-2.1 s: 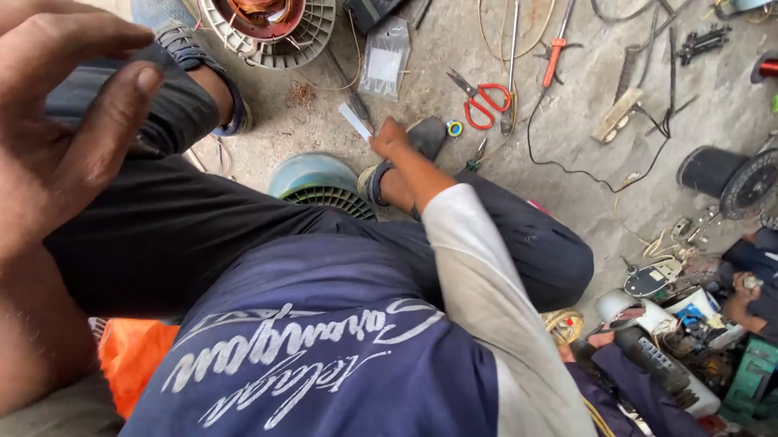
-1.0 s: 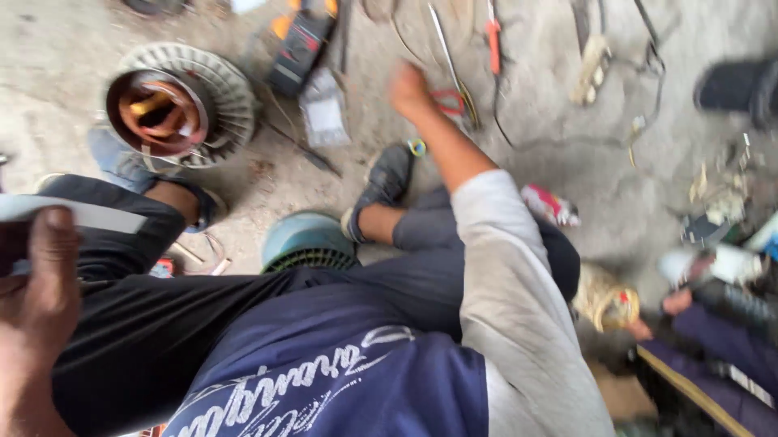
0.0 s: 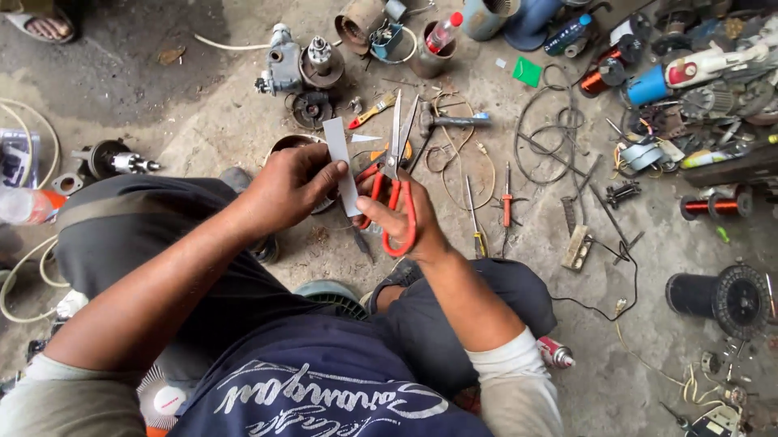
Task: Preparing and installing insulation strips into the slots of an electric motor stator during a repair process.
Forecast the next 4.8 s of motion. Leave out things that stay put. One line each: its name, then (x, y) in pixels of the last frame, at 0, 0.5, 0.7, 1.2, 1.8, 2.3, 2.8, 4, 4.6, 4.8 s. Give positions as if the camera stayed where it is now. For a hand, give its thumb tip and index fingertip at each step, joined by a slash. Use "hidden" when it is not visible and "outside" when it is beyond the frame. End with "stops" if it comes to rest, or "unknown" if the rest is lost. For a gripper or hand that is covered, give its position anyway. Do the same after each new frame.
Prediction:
white insulation strip: (343, 166) (338, 141) (352, 158) (293, 126) (291, 124) (298, 130) (309, 139) (334, 180) (340, 199) (340, 204)
red-handled scissors: (393, 174) (389, 190) (393, 177) (361, 223) (358, 221) (358, 222) (359, 223) (364, 231) stops
left hand: (345, 166)/(332, 187) (339, 144)/(334, 166) (356, 173)/(345, 193) (308, 148)/(303, 171) (306, 147)/(301, 171) (311, 154)/(301, 179) (319, 165)/(312, 187) (330, 169)/(323, 199) stops
right hand: (358, 202)/(366, 189) (364, 203)/(368, 204) (366, 190)/(368, 193) (351, 228)/(358, 236) (344, 227)/(357, 233) (342, 227)/(353, 231) (341, 222)/(353, 231) (344, 224)/(357, 233) (346, 232)/(358, 228) (350, 231)/(358, 233)

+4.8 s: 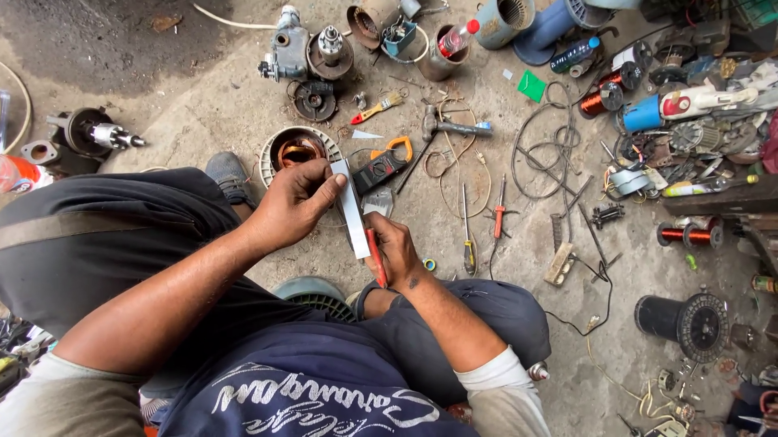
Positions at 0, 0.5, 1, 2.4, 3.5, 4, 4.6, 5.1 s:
white insulation strip: (350, 209) (339, 222) (311, 245) (301, 151) (301, 170) (328, 198) (370, 204) (394, 187)
red-handled scissors: (371, 240) (376, 234) (372, 244) (361, 221) (384, 227) (423, 230) (437, 244) (437, 244)
left hand: (342, 177)/(329, 202) (345, 189)/(327, 208) (339, 216)/(312, 226) (327, 144)/(330, 166) (325, 182)/(323, 191) (332, 214)/(321, 218) (313, 222)/(313, 206) (251, 146)/(248, 142)
right hand: (357, 236)/(363, 238) (364, 247)/(366, 238) (371, 260)/(371, 253) (356, 229)/(355, 226) (378, 236)/(381, 248) (429, 225)/(438, 221) (379, 207)/(365, 198) (393, 200)/(393, 194)

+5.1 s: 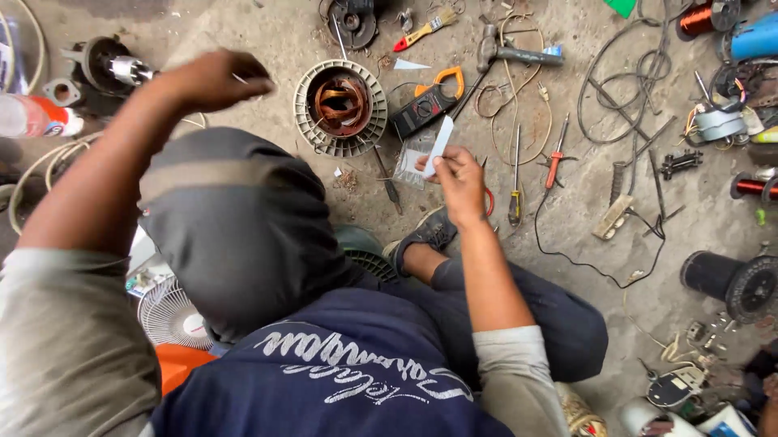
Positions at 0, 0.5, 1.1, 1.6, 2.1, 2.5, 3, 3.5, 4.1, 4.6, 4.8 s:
white insulation strip: (439, 146) (376, 89) (373, 78) (383, 114) (362, 91) (357, 95) (347, 90) (352, 98) hidden hidden hidden
left hand: (266, 90)/(262, 81) (320, 97)/(335, 86) (305, 91)/(286, 69) (323, 78)/(329, 56) (318, 55)/(322, 65) (338, 111)/(328, 104) (333, 119)/(337, 96) (323, 93)/(333, 81) (350, 97)/(347, 68) (346, 92)/(347, 63) (344, 92)/(345, 65)
right hand: (436, 162)/(437, 154) (376, 105)/(375, 101) (376, 93)/(380, 86) (384, 126)/(387, 125) (368, 103)/(370, 101) (368, 107)/(369, 105) (363, 100)/(357, 91) (361, 105)/(356, 89) (365, 110)/(365, 114) (366, 119)/(370, 117) (365, 120)/(368, 116)

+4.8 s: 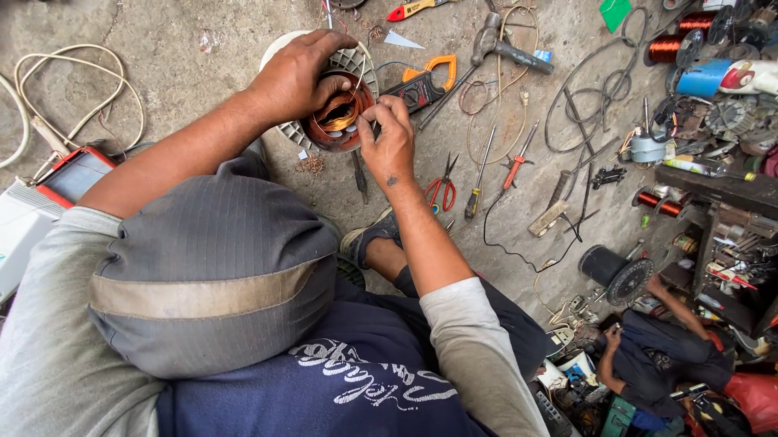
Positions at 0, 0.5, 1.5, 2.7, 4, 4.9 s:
motor stator with copper windings in metal housing: (338, 113) (337, 112) (341, 106) (365, 90) (364, 100) (376, 96)
left hand: (339, 81)/(347, 44) (337, 85)/(346, 40) (331, 31)/(345, 33) (348, 90)/(362, 28) (356, 146)/(355, 102) (329, 137)/(367, 96)
right hand: (361, 124)/(368, 121) (362, 121)/(380, 97) (367, 130)/(382, 107) (377, 91)/(393, 64) (378, 105)/(390, 89) (422, 117)/(426, 106)

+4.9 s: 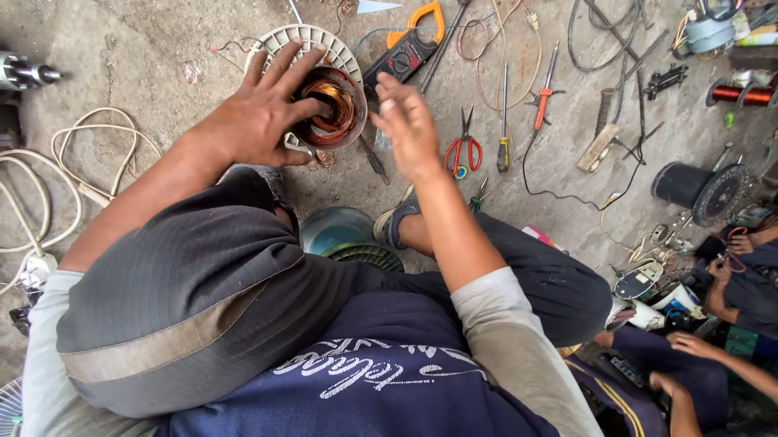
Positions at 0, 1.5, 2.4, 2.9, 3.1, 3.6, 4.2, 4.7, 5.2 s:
left hand: (298, 164)/(320, 110) (312, 158)/(313, 104) (261, 107)/(259, 103) (283, 122)/(275, 103) (280, 117)/(280, 116) (289, 118)/(289, 84) (314, 153)/(315, 111) (316, 152)/(309, 111) (321, 150)/(313, 123)
right hand: (385, 108)/(385, 95) (347, 132)/(350, 115) (314, 125)/(319, 112) (316, 124)/(322, 114) (316, 124)/(321, 117) (319, 129)/(322, 118) (318, 133)/(328, 127) (319, 135)/(325, 126) (320, 139)/(323, 137)

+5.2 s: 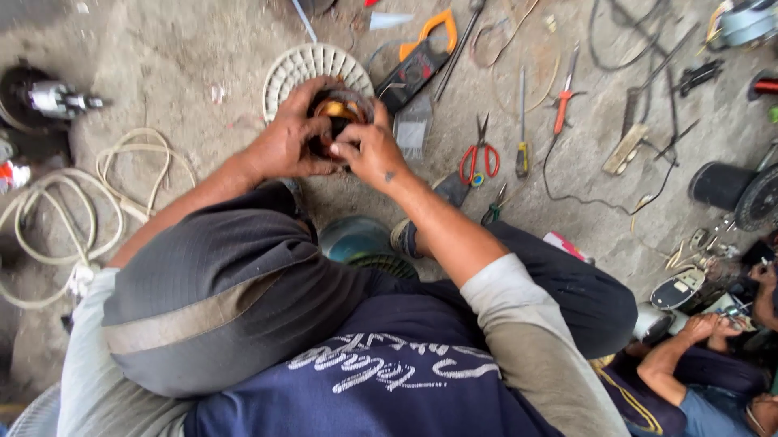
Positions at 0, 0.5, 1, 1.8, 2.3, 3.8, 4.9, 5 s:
motor stator with copper windings in metal housing: (339, 123) (336, 125) (337, 139) outside (467, 409) (479, 427) (471, 377) (471, 388)
left hand: (338, 162)/(331, 136) (327, 176)/(344, 111) (321, 187)/(362, 130) outside (352, 364)/(455, 293) (383, 395)/(472, 335) (389, 301)/(429, 273) (394, 315)/(435, 287)
right hand: (337, 151)/(340, 150) (381, 129)/(376, 125) (366, 153)/(373, 127) outside outside outside outside outside

